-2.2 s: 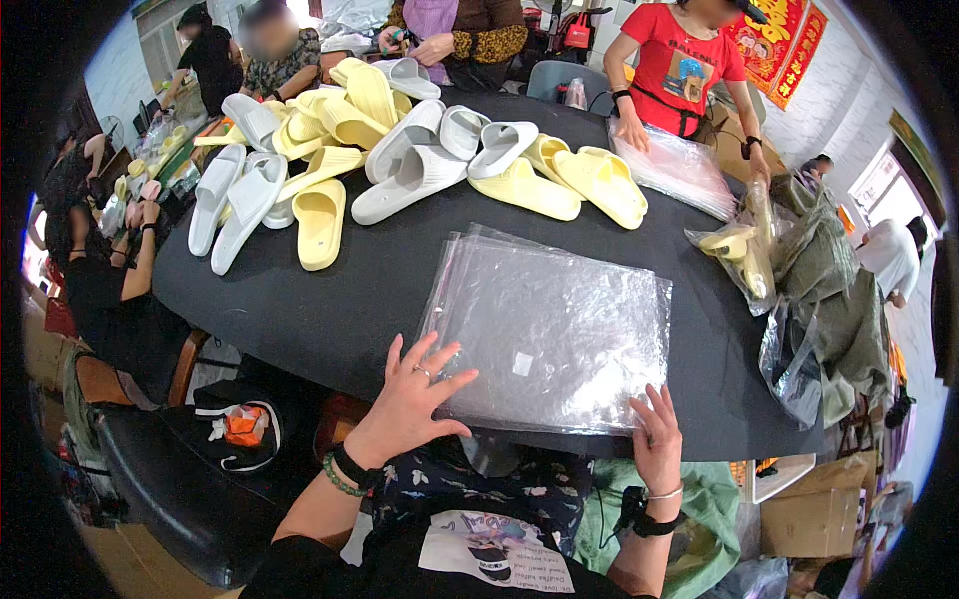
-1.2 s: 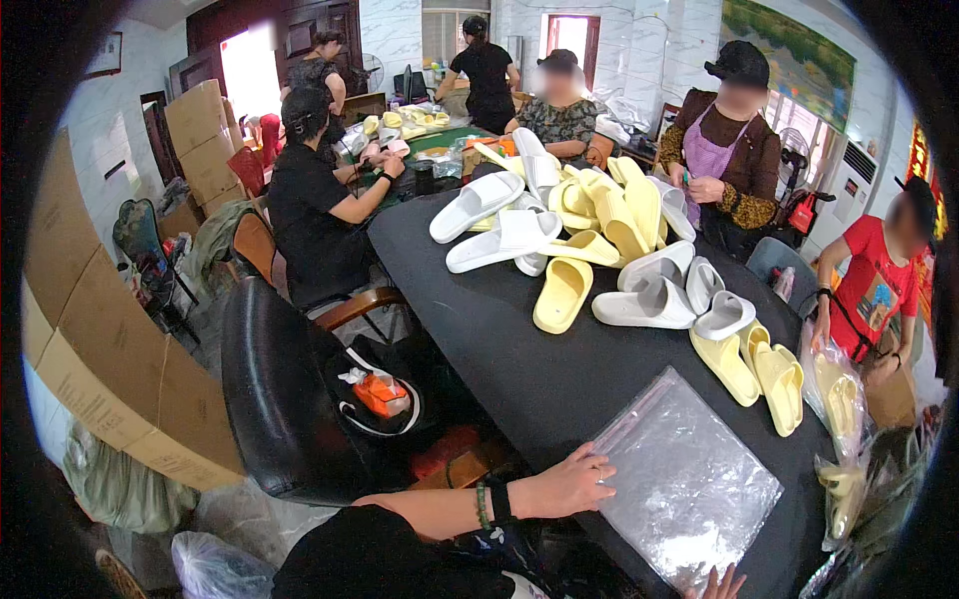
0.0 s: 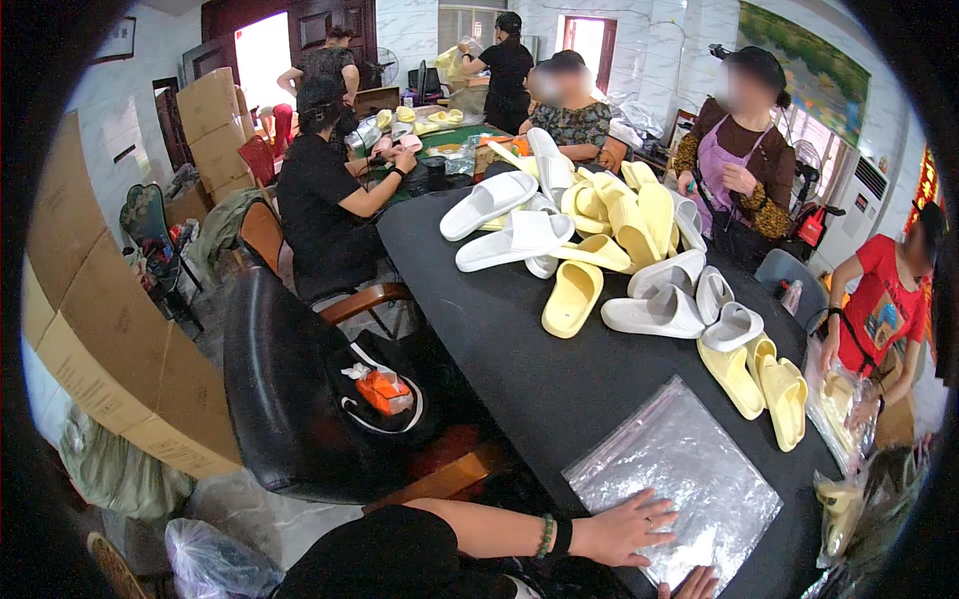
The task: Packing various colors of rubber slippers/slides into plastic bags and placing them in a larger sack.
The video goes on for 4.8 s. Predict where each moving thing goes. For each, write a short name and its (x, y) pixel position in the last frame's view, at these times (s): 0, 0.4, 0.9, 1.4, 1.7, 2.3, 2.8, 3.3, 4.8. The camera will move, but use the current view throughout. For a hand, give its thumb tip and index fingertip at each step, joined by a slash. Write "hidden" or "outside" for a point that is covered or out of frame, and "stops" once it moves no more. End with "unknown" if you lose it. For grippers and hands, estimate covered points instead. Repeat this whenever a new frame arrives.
right hand: (662, 588)/(701, 569) (681, 598)/(721, 589) (666, 588)/(706, 572) (672, 584)/(709, 569) (678, 587)/(714, 575) outside/(713, 587) outside outside unknown

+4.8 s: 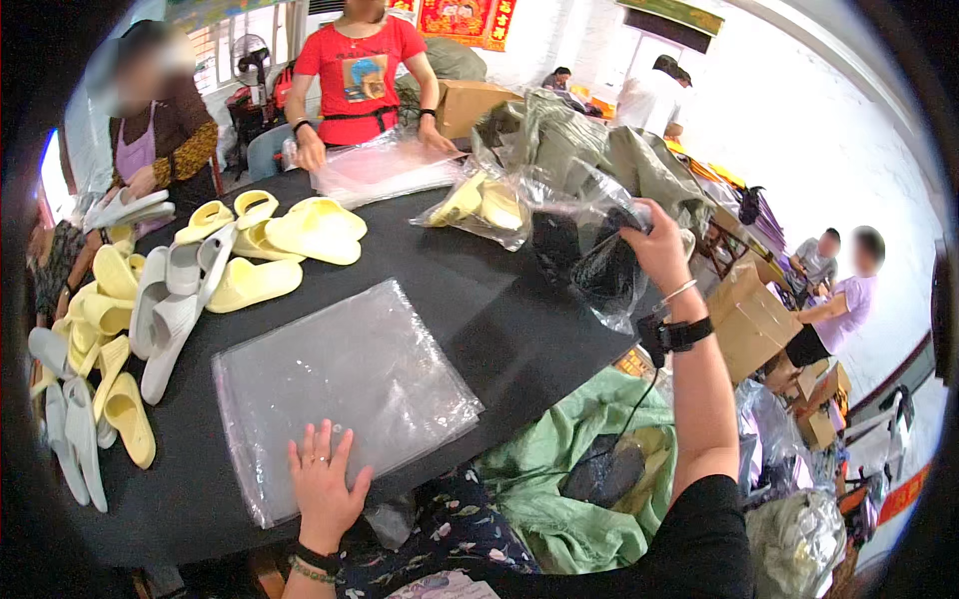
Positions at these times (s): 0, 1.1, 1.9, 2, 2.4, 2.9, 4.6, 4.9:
pair of black slippers: (587, 258) (300, 389) (299, 389) (303, 391) (322, 391) stops
clear plastic bag: (587, 247) (291, 390) (291, 384) (293, 385) (312, 385) (312, 392) (315, 392) (307, 395)
left hand: (365, 472)/(346, 438) (189, 470)/(173, 464) (211, 440)/(213, 436) (204, 442)/(208, 436) (231, 463)/(229, 437) (203, 379)/(193, 383) (206, 434)/(218, 428) (225, 448)/(231, 426)
right hand: (621, 233)/(623, 206) (394, 344)/(410, 333) (427, 379)/(412, 341) (435, 367)/(418, 332) (463, 385)/(442, 356) (446, 393)/(420, 347) (428, 394)/(416, 339) (430, 381)/(416, 335)

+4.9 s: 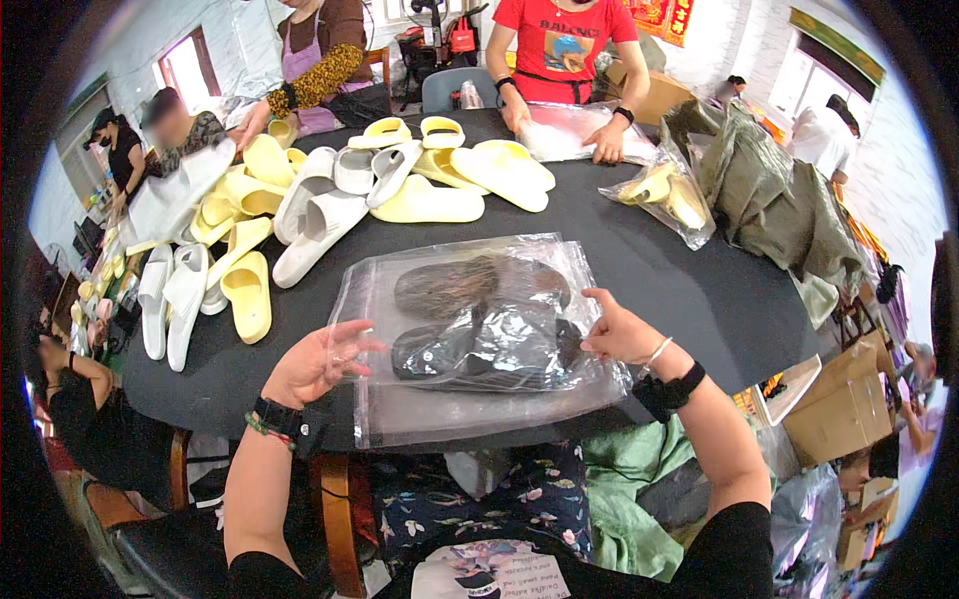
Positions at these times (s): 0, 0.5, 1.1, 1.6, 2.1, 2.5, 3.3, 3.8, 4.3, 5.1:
pair of black slippers: (485, 322) (499, 331) (495, 333) (326, 346) (295, 243) (529, 334) (381, 312) (379, 311) (227, 204) (236, 189)
clear plastic bag: (462, 322) (476, 330) (477, 333) (459, 330) (478, 328) stops
left hand: (355, 348)/(366, 329) (429, 352)/(446, 303) (492, 337)/(498, 313) (334, 344)/(326, 336) (287, 249)/(272, 242) (539, 331)/(519, 326) (375, 302)/(350, 306) (369, 307)/(354, 305) (221, 205)/(217, 191) (519, 433)/(514, 386)
right hand: (585, 346)/(584, 298) (603, 387)/(575, 287) (598, 394)/(576, 293) (595, 390)/(571, 297) (557, 398)/(565, 343) (539, 418)/(562, 370) (544, 416)/(574, 360) stops

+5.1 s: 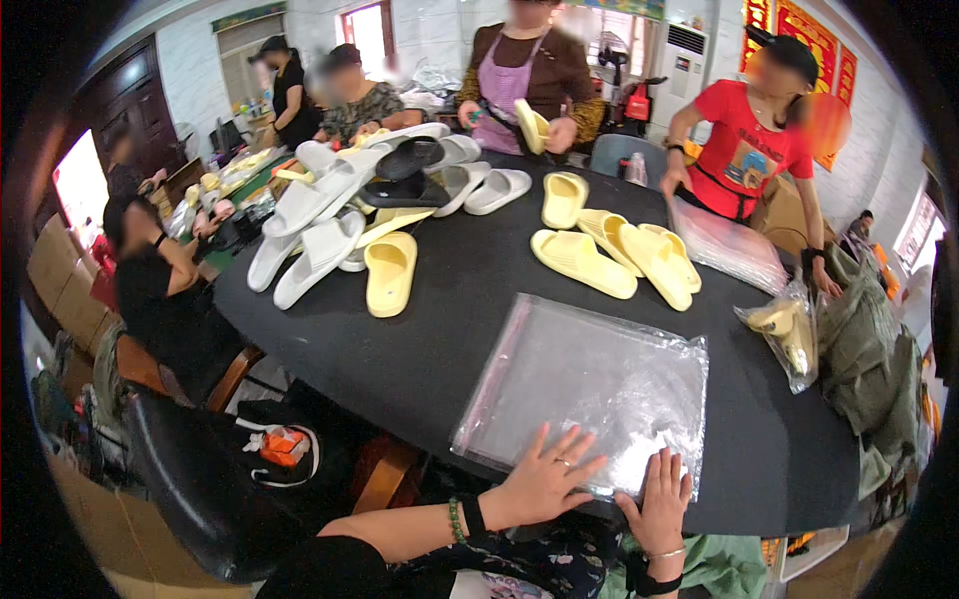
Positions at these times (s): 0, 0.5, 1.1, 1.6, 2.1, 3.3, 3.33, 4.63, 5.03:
green woven sack: (704, 566) (704, 566) (704, 566) (762, 591) (778, 547) stops
left hand: (590, 498)/(606, 457) (571, 480)/(586, 444) (620, 505)/(649, 475) unknown
right hand: (614, 497)/(661, 457) (656, 508)/(689, 480) outside outside (609, 560)/(614, 555) unknown

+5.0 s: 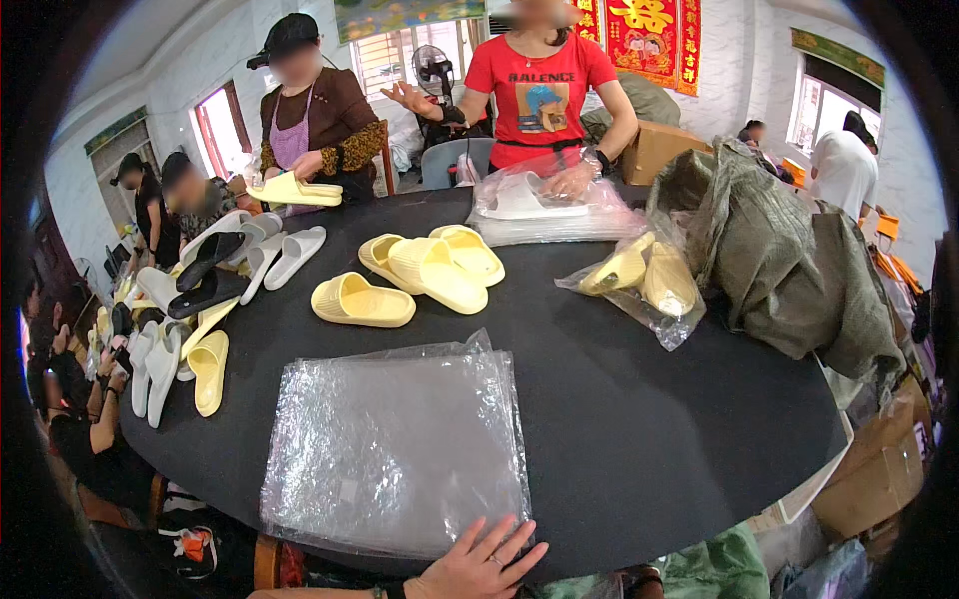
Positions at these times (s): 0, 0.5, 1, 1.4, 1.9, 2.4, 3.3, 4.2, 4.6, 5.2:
bagged black and white slippers: hidden hidden hidden outside (827, 312) (617, 383) stops
green woven sack: (697, 569) (697, 569) (697, 569) (697, 569) (697, 569) (697, 569) outside outside stops
left hand: (518, 592)/(546, 546) (521, 584)/(546, 545) (517, 580)/(542, 541) (518, 575)/(547, 538) (522, 576)/(552, 544) (522, 573)/(552, 538) (511, 571)/(549, 543) (481, 558)/(518, 530) (477, 558)/(515, 529) (493, 574)/(525, 538)
right hand: (534, 457)/(542, 450) (598, 541)/(607, 535) outside outside (908, 347)/(927, 217) (589, 469)/(551, 410) (698, 591)/(706, 580) outside outside/(689, 587) (688, 592)/(699, 583)

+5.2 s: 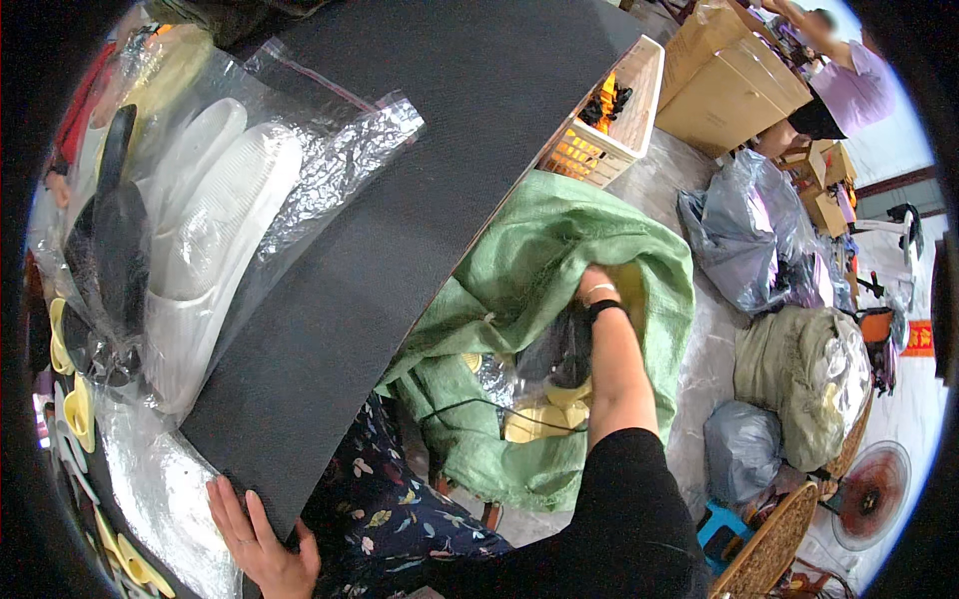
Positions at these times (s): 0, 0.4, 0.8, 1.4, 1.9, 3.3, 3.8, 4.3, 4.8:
bagged pair of yellow slippers: (629, 297) (614, 317) (599, 336) (583, 357) (584, 355) (545, 467) (536, 462) (549, 431) (549, 444)
green woven sack: (539, 337) (539, 337) (533, 341) (521, 348) stops
left hand: (292, 522)/(248, 485) (289, 527)/(233, 491) (293, 527)/(231, 488) (267, 520)/(224, 479) (260, 519)/(223, 477) (282, 506)/(246, 467) (281, 503)/(250, 467) (278, 508)/(248, 466) (274, 511)/(242, 469)
right hand: (559, 287)/(564, 270) (543, 284)/(552, 250) (569, 254)/(576, 243) (618, 344)/(606, 318) (592, 357)/(589, 345) (622, 402)/(614, 389) (571, 464)/(545, 416) (525, 390)/(508, 377) (563, 407)/(548, 389)

